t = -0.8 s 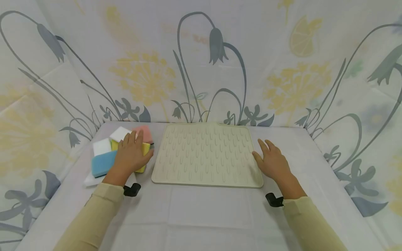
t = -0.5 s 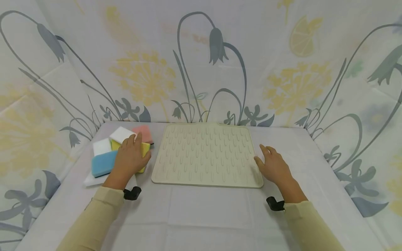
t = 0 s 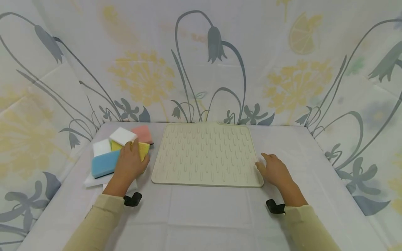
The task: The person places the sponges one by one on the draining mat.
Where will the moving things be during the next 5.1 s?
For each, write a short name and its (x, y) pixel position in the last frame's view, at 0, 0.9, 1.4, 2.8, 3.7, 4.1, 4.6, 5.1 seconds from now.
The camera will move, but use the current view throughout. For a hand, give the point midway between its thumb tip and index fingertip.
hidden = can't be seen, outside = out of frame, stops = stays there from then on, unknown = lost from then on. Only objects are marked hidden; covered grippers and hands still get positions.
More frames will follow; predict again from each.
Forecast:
yellow contoured sponge: (142, 153) (142, 152) (144, 152) (167, 143) (188, 141) (196, 140) (209, 138) (219, 135)
left hand: (143, 146) (143, 151) (144, 149) (167, 138) (188, 134) (197, 133) (210, 131) (220, 128)
right hand: (261, 158) (260, 165) stops

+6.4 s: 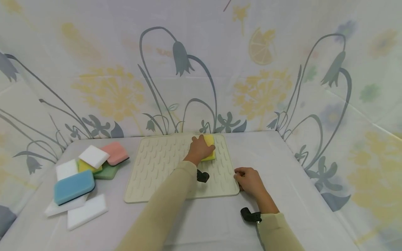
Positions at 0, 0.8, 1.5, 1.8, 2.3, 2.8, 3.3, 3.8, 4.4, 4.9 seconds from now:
yellow contoured sponge: (209, 147) (216, 147) stops
left hand: (209, 140) (216, 140) (218, 140) (219, 140) (218, 139) (210, 139) (203, 140) (193, 140) (178, 138) (163, 139)

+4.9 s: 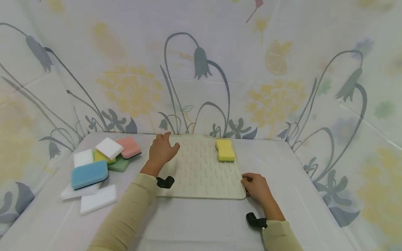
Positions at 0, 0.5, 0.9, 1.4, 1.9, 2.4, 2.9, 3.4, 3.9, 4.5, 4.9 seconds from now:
white rectangular sponge: (109, 148) (109, 148) (109, 148) (109, 148) (108, 146) (106, 144) (107, 144) (107, 141) (115, 140) (128, 141) (141, 144)
left hand: (176, 138) (162, 137) (148, 136) (131, 138) (123, 141) (123, 143) (123, 145) (124, 143) (130, 143) (143, 145) (155, 148)

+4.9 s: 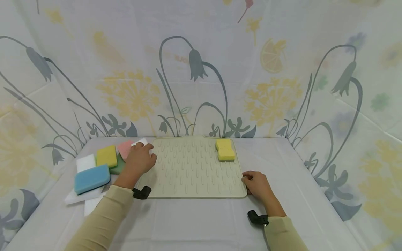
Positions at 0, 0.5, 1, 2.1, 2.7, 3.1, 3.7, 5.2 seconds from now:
white rectangular sponge: (141, 146) (155, 150) (167, 156) (191, 163) (203, 166) (211, 167) (219, 170) (229, 172)
left hand: (155, 150) (168, 155) (180, 160) (203, 170) (214, 173) (222, 175) (230, 179) (241, 180)

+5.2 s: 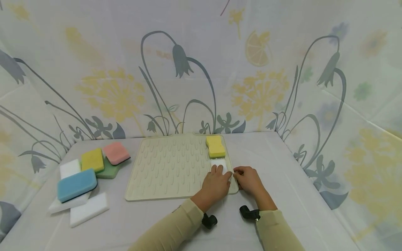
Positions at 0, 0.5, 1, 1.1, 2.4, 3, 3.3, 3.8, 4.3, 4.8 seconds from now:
left hand: (232, 177) (229, 175) (215, 170) (213, 169) (166, 154) (144, 150) (138, 149) (132, 149) (130, 151) (133, 150)

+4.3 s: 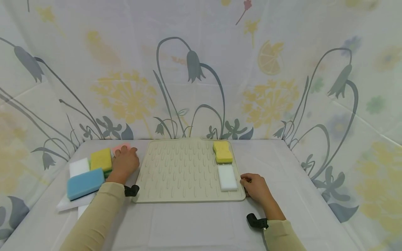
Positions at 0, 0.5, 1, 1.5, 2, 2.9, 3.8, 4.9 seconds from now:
pink scouring sponge: (124, 152) (127, 151) (135, 150) (144, 149) (156, 149) (173, 150) (188, 150) (201, 150)
left hand: (138, 152) (141, 151) (149, 150) (158, 151) (168, 151) (184, 153) (197, 154) (211, 155)

